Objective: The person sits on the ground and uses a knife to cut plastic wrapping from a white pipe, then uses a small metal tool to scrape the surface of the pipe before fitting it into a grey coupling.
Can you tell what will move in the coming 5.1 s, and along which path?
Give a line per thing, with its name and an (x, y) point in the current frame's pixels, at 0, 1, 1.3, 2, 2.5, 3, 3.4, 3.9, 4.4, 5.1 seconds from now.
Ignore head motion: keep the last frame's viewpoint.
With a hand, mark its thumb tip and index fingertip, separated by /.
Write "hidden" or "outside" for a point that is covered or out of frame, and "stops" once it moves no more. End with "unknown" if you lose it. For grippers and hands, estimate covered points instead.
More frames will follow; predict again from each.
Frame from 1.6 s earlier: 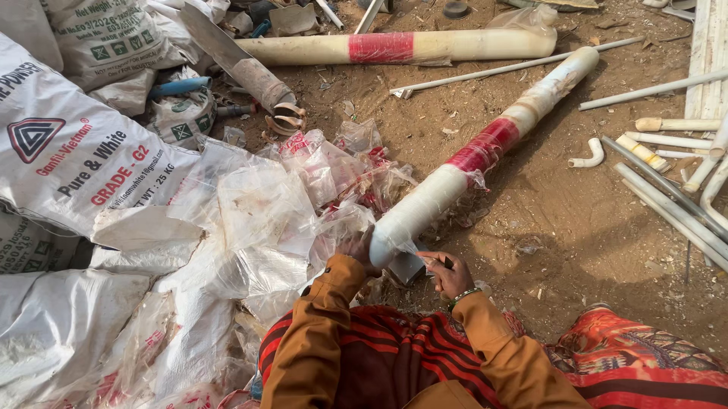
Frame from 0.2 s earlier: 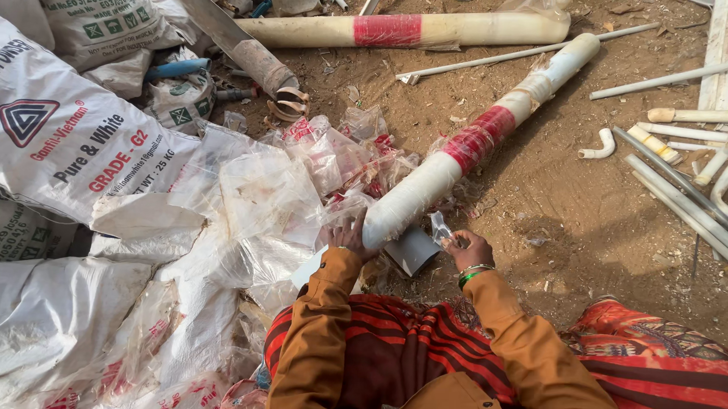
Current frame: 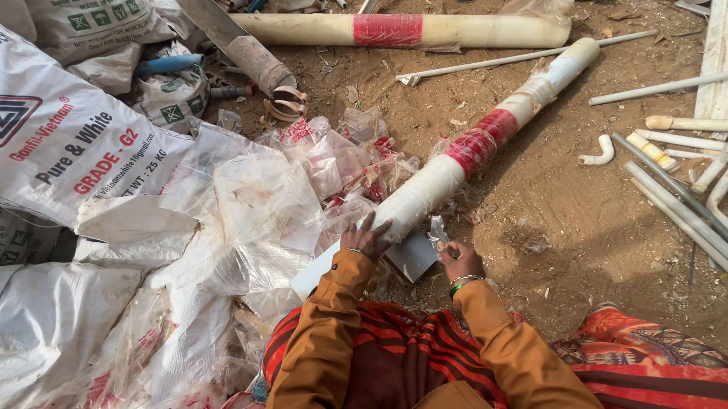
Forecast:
white pipe with red band: (446, 170) (437, 169) (436, 165) (439, 168) (436, 167) (440, 175) (441, 174) (445, 172) (444, 179) (426, 180)
small knife with wooden handle: (450, 250) (380, 154) (372, 149) (410, 193) (452, 335) (461, 299) (429, 244) (431, 244) (429, 239) (406, 218)
scrap of clear plastic wrap: (438, 231) (369, 153) hidden hidden hidden hidden hidden hidden hidden hidden
left hand: (392, 245)/(392, 218) (397, 217)/(388, 213) (401, 246)/(404, 215) (402, 225)/(396, 220) (396, 237)/(401, 214) (384, 225)/(373, 234) (391, 234)/(382, 238) (398, 246)/(392, 253) (394, 232)/(376, 242) (389, 235)/(384, 242)
right hand: (442, 250)/(450, 248) (371, 167)/(379, 154) (358, 161)/(359, 153) (397, 195)/(399, 184) (436, 305)/(438, 307) (454, 295)/(454, 289) (429, 248)/(429, 247) (426, 242)/(430, 253) (417, 249)/(424, 242) (404, 220)/(411, 213)

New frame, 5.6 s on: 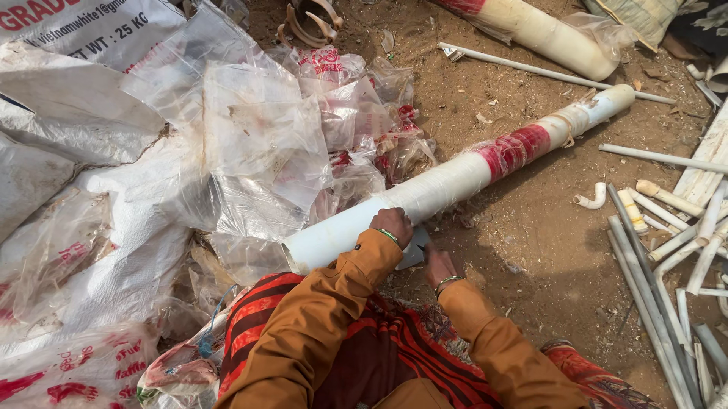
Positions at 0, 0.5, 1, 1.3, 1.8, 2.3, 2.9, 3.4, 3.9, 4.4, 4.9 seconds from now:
white pipe with red band: (465, 175) (463, 184) (467, 186) (476, 180) (485, 186) (502, 203) (501, 205) (502, 204) (492, 203) (492, 198) (494, 194)
small knife with wooden handle: (424, 249) (422, 269) (419, 270) (412, 246) (410, 250) (447, 250) (449, 220) (454, 228) stops
left hand: (407, 218)/(400, 222) (406, 217)/(399, 221) (408, 219)/(402, 219) (411, 220)/(403, 223) (414, 222)/(406, 230) (431, 244)/(417, 227) (427, 228)/(421, 225) (431, 217)/(422, 219) (409, 226)/(415, 217) (414, 215)/(406, 216) (430, 229)/(426, 211)
right hand: (432, 257)/(427, 246) (429, 264)/(424, 251) (424, 260)/(423, 259) (421, 240)/(419, 233) (417, 243)/(414, 245) (444, 241)/(441, 246) (442, 214)/(448, 201) (449, 224)/(455, 208) (435, 220)/(448, 204) (432, 225)/(431, 199) (444, 248)/(460, 230)

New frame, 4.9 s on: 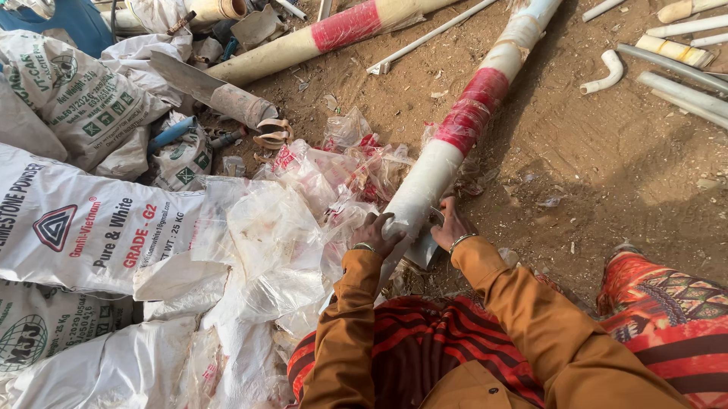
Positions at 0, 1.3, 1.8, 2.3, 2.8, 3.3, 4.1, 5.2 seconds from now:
white pipe with red band: (438, 162) (422, 171) (419, 174) (421, 169) (418, 167) (419, 168) (418, 166) (444, 171)
small knife with wooden handle: (436, 216) (411, 240) (407, 236) (407, 224) (410, 231) (414, 235) (391, 250) (471, 251)
left hand: (400, 232)/(391, 219) (397, 224)/(392, 225) (396, 224)/(391, 225) (396, 222)/(392, 226) (389, 218)/(386, 226) (393, 216)/(390, 218) (383, 216)/(383, 220) (409, 265)/(387, 229)
right hand: (437, 234)/(443, 208) (410, 239)/(412, 231) (407, 235)/(409, 225) (411, 233)/(413, 225) (411, 233)/(412, 224) (412, 241)/(418, 234) (378, 254)/(385, 246) (460, 267)/(463, 260)

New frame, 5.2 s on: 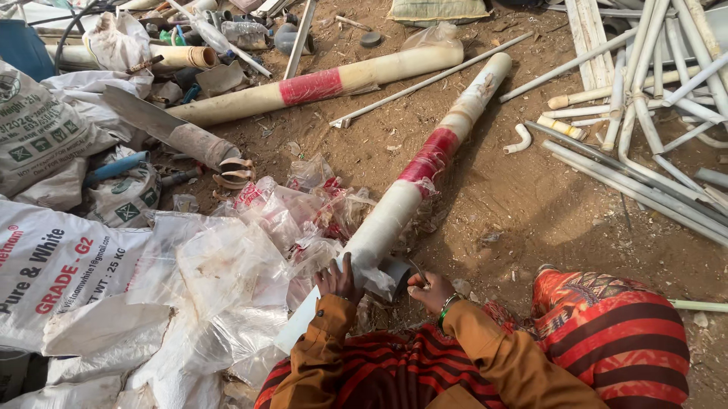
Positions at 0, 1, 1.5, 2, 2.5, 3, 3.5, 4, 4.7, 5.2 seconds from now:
white pipe with red band: (400, 202) (405, 199) (379, 217) (373, 212) (361, 209) (365, 206) (362, 212) stops
small knife with wooden handle: (420, 276) (410, 274) (412, 279) (437, 262) (429, 277) (350, 269) (322, 262) hidden hidden (354, 233)
left hand: (364, 288)/(346, 252) (319, 310)/(313, 259) (292, 321)/(273, 286) (275, 308)/(263, 306) (321, 265)/(304, 270) (337, 278)/(330, 284) (342, 291)/(336, 291) (328, 283)/(305, 258) (307, 264)/(304, 271) (325, 271)/(304, 248)
right hand: (410, 290)/(412, 284) (414, 286)/(416, 279) (418, 293)/(419, 285) (436, 281)/(441, 260) (428, 285)/(431, 270) (359, 275)/(359, 267) (329, 267)/(334, 261) (361, 282)/(366, 277) (339, 296)/(343, 298) (335, 236)/(337, 240)

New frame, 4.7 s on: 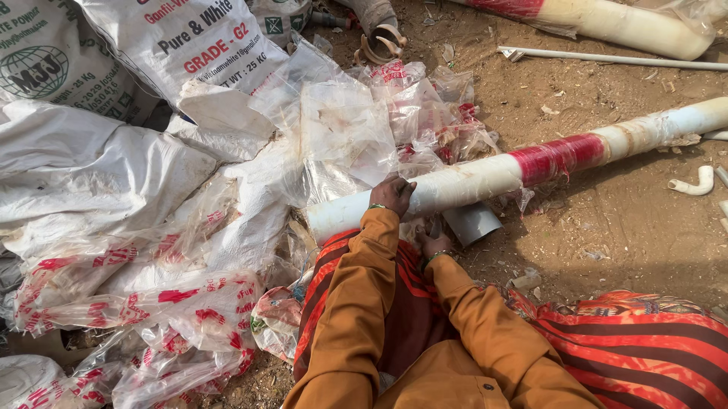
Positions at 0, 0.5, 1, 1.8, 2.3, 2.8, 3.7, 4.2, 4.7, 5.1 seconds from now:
small knife with wooden handle: hidden (496, 178) (524, 206) (454, 211) (430, 172) (437, 200) (409, 192) (457, 174) (547, 162) (493, 203)
strip of clear plastic wrap: hidden hidden hidden hidden hidden hidden hidden (436, 184) (505, 184) (471, 236)
left hand: (414, 183)/(406, 188) (422, 199)/(416, 168) (402, 201)/(406, 175) (405, 173)/(396, 173) (412, 180)/(407, 180) (367, 144)/(367, 151) (400, 162)/(398, 169) (398, 238)/(380, 191) (404, 214)/(380, 178) (469, 224)/(465, 214)
right hand: (415, 230)/(416, 234) (475, 170)/(474, 175) (522, 215)/(528, 207) (441, 212)/(448, 207) (420, 176)/(437, 168) (428, 200)/(438, 179) (402, 201)/(407, 192) (441, 170)/(444, 168) (527, 179)/(531, 167) (485, 227)/(496, 202)

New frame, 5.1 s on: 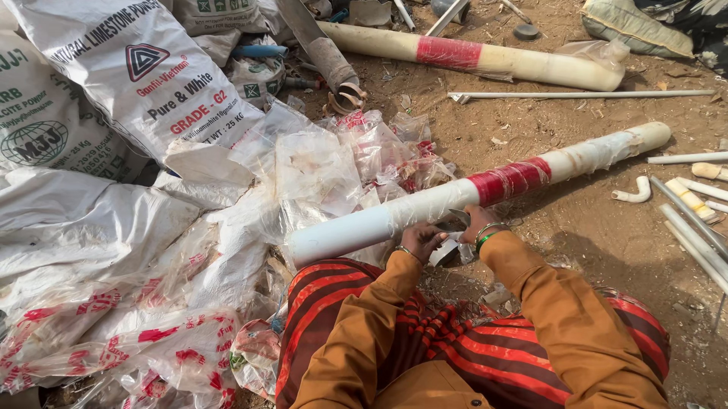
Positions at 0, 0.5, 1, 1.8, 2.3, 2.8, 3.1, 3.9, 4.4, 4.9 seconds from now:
white pipe with red band: (457, 195) (460, 188) (454, 181) (450, 170) (456, 174) (461, 167) (464, 170) (465, 176) stops
small knife with wooden handle: (462, 216) (470, 200) (420, 215) (436, 208) (439, 215) (466, 252) (466, 234) (482, 227) (425, 186) (431, 204)
left hand: (443, 237)/(439, 228) (305, 178)/(297, 178) (363, 185)/(357, 179) (360, 180)/(357, 166) (405, 208)/(391, 184) (406, 194)/(404, 186) (407, 190)/(403, 189) (392, 189)/(376, 197) (400, 209)/(386, 195) (405, 191)/(401, 190)
right hand: (457, 239)/(465, 215) (461, 212)/(468, 205) (406, 216)/(410, 224) (422, 203)/(431, 206) (425, 214)/(428, 215) (447, 257)/(460, 253) (451, 234)/(458, 235) (467, 231)/(471, 221) (415, 186)/(424, 181) (419, 202)/(431, 180)

